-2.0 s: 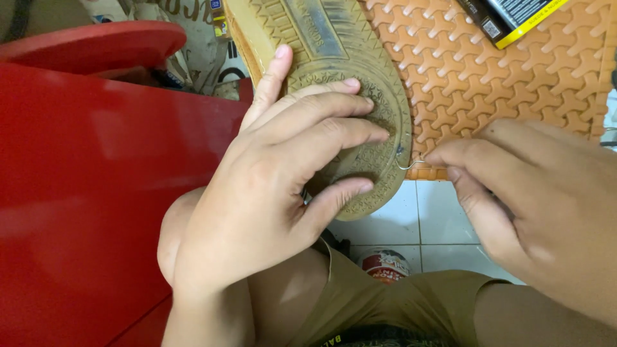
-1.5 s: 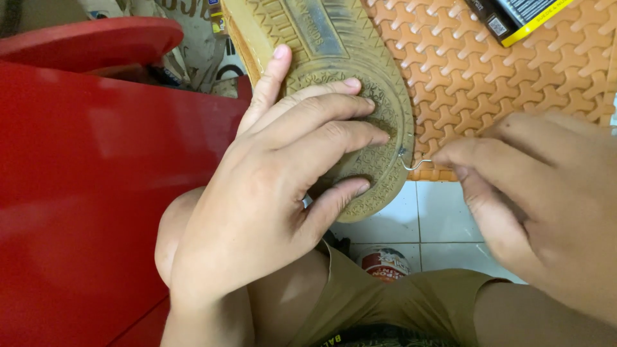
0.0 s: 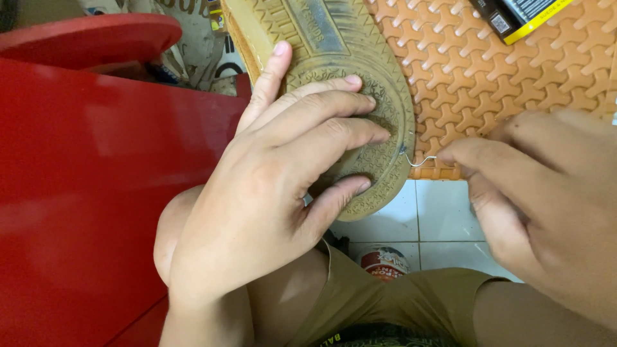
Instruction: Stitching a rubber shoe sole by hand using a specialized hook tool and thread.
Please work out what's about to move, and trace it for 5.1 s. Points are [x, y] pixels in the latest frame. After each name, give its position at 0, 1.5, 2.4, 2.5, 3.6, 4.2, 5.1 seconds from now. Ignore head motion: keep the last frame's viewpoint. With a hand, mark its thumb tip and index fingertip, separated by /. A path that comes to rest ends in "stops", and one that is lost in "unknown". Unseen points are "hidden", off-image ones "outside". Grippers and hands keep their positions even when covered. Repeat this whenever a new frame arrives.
metal hook pick with white handle: [432, 157] [432, 158] [429, 159] [428, 158] [425, 152] [435, 139] [425, 151]

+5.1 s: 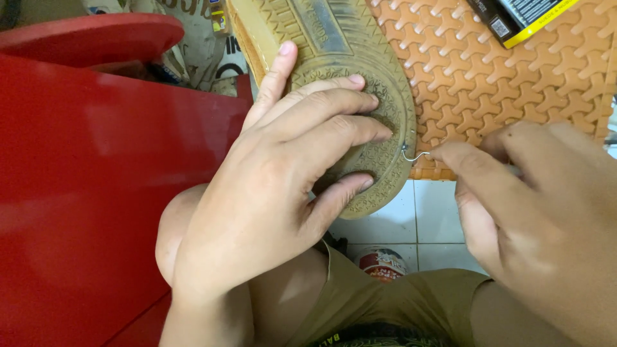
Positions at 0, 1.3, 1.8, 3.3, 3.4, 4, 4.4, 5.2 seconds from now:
metal hook pick with white handle: [426, 152] [430, 145] [427, 157] [428, 152] [428, 148] [437, 143] [433, 150] [431, 163]
left hand: [373, 173]/[384, 141] [371, 173]/[381, 138] [372, 173]/[381, 139] [368, 174]/[380, 142] [369, 174]/[381, 142] [367, 174]/[381, 141] [386, 171]/[402, 130] [387, 158]/[358, 154]
right hand: [471, 167]/[437, 152] [480, 164]/[442, 149] [474, 166]/[440, 158] [472, 159]/[441, 153] [469, 156]/[440, 152] [482, 158]/[451, 143] [489, 157]/[446, 150] [475, 166]/[439, 160]

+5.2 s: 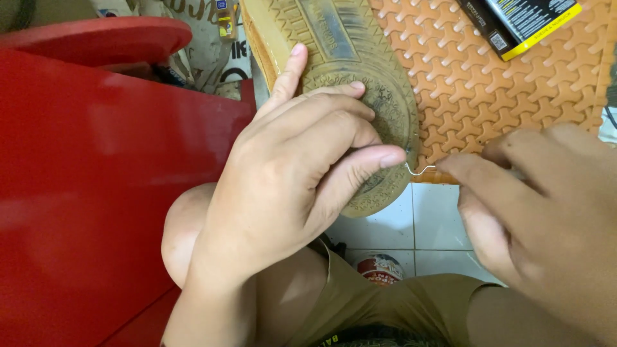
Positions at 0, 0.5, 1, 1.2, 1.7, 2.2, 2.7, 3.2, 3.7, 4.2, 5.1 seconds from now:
metal hook pick with white handle: [432, 167] [426, 166] [433, 164] [430, 169] [451, 150] [437, 146] [436, 147] [433, 156] [433, 154] [436, 150] [431, 165]
left hand: [393, 159]/[365, 155] [286, 55]/[242, 57] [406, 169]/[418, 148] [406, 169]/[398, 163] [387, 134]/[389, 125] [368, 111]/[365, 99] [373, 119]/[367, 89] [385, 134]/[389, 118] stops
right hand: [474, 171]/[440, 164] [461, 183]/[437, 165] [476, 174]/[444, 164] [472, 177]/[440, 168] [503, 164]/[465, 148] [475, 168]/[449, 143] [475, 171]/[451, 142] [475, 172]/[448, 150] [471, 176]/[448, 150] [474, 170]/[449, 145] [468, 170]/[443, 160]

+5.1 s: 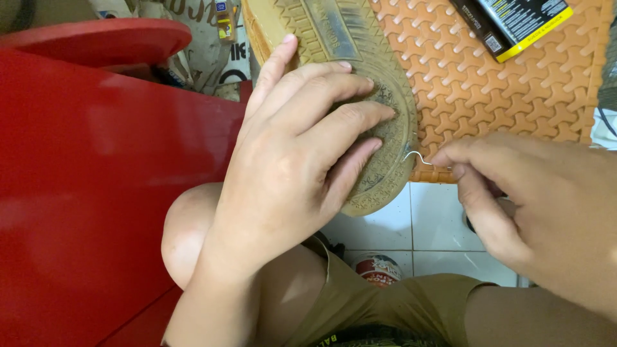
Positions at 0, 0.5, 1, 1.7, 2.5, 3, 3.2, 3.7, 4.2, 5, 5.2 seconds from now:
metal hook pick with white handle: [428, 164] [430, 153] [433, 151] [434, 156] [444, 159] [446, 158] [455, 152] [447, 154] [480, 128] [441, 149] [438, 149]
left hand: [382, 132]/[385, 115] [382, 131]/[386, 116] [382, 131]/[386, 116] [378, 128]/[395, 123] [406, 125]/[394, 161] [403, 127]/[406, 143] [409, 123]/[408, 137] [394, 113]/[392, 117] [324, 104]/[336, 121] [384, 125]/[388, 113] [397, 134]/[397, 124]
right hand: [465, 169]/[440, 159] [465, 167]/[443, 147] [468, 165]/[443, 146] [465, 163]/[441, 155] [467, 164]/[446, 155] [466, 159]/[447, 158] [477, 157]/[453, 148] [464, 175]/[445, 142] [489, 154]/[483, 113] [477, 163]/[451, 141] [473, 165]/[446, 143]

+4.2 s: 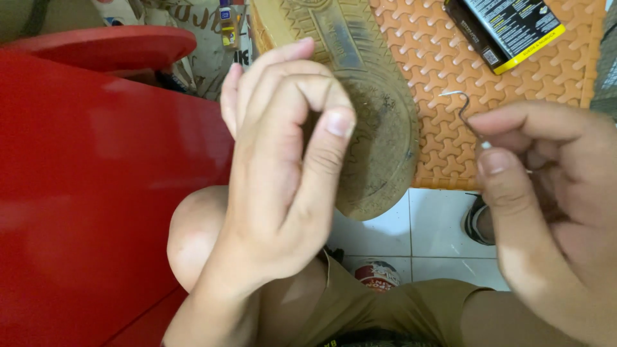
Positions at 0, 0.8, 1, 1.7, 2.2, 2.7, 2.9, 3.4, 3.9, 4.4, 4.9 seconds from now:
metal hook pick with white handle: [478, 137] [440, 157] [438, 156] [438, 157] [439, 165] [440, 165] [440, 167] [434, 157] [430, 163] [443, 168] [442, 160]
left hand: [333, 112]/[343, 128] [388, 133]/[391, 122] [400, 142]/[400, 132] [400, 152]/[400, 138] [397, 155]/[402, 137] [395, 156]/[400, 137] [395, 152]/[402, 140] [394, 151]/[407, 140] [395, 154]/[409, 144] [397, 154]/[405, 144] [401, 157]/[407, 144]
right hand: [487, 162]/[481, 122] [476, 171]/[451, 149] [472, 172]/[446, 151] [473, 171]/[446, 153] [464, 180]/[439, 164] [458, 167]/[439, 166] [459, 167]/[438, 164] [465, 171]/[441, 153] [464, 180]/[440, 156] [463, 168]/[441, 165] [471, 167]/[444, 161]

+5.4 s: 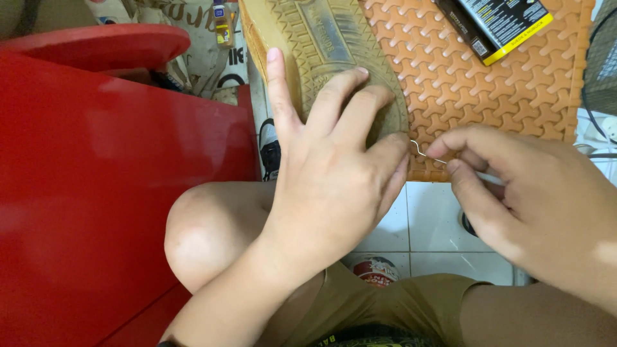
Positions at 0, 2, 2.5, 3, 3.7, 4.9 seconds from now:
metal hook pick with white handle: [434, 159] hidden [457, 130] [417, 149] [402, 143] [474, 149]
left hand: [407, 141]/[387, 152] [356, 132]/[379, 152] [228, 55]/[233, 72] [355, 117]/[344, 94] [349, 120]/[349, 101] [420, 183]/[421, 167]

